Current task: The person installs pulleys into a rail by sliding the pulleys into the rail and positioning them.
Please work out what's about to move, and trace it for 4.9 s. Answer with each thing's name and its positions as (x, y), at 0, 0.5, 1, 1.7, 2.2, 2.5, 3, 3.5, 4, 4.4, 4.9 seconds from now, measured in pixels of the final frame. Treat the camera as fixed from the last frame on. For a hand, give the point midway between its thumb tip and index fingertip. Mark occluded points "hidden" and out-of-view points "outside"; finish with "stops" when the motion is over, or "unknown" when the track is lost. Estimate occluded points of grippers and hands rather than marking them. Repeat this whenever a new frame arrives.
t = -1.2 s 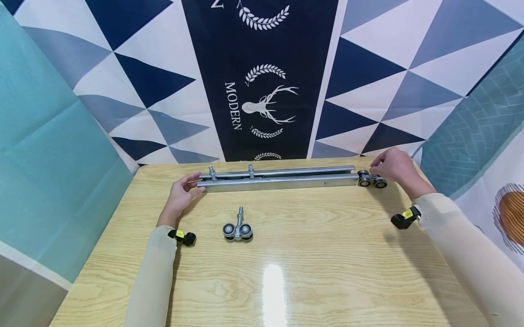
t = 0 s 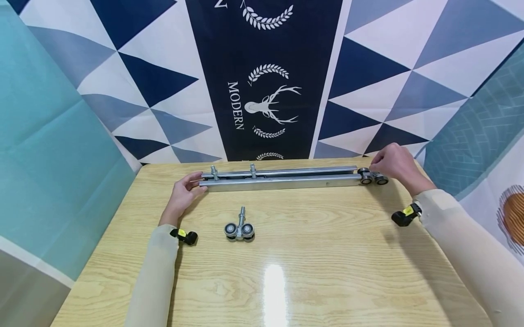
metal four-wheel pulley with bolt: (373, 177) (371, 177) (367, 175) (362, 175) (363, 175) (361, 174) (356, 173) (353, 172) (339, 171) (325, 171) (307, 171)
right hand: (383, 169) (379, 168) (372, 167) (367, 166) (370, 158) (369, 159) (364, 160) (360, 160) (347, 161) (332, 162) (314, 164)

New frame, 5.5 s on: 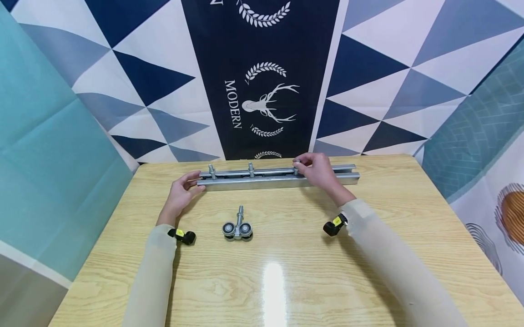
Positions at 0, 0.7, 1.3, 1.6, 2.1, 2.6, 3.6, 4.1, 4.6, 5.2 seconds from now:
right hand: (303, 163) (303, 163) (301, 163) (301, 163) (303, 159) (292, 173) (261, 201) (251, 207) (245, 211) (244, 212)

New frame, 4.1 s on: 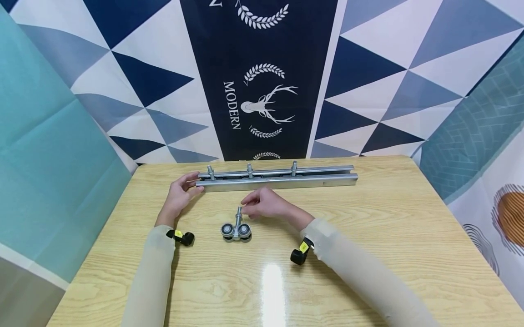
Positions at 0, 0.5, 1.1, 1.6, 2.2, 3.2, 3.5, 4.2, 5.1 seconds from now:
metal four-wheel pulley with bolt: (237, 228) (236, 228) (236, 229) (237, 229) (239, 226) (241, 222) (241, 222) (241, 222) (243, 215)

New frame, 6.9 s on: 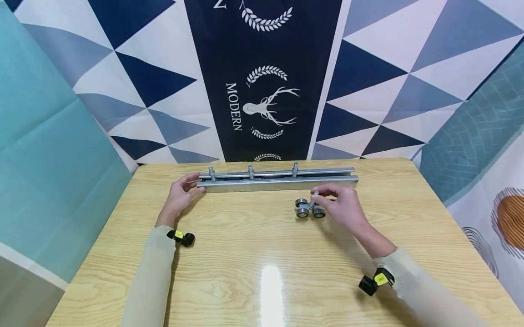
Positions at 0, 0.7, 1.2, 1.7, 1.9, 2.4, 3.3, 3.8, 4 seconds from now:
metal four-wheel pulley with bolt: (311, 207) (334, 205) (350, 202) (360, 192) (364, 186) (371, 174) (373, 172) (368, 178) (369, 178)
right hand: (321, 194) (345, 192) (362, 187) (373, 176) (377, 170) (385, 156) (386, 155) (379, 161) (380, 162)

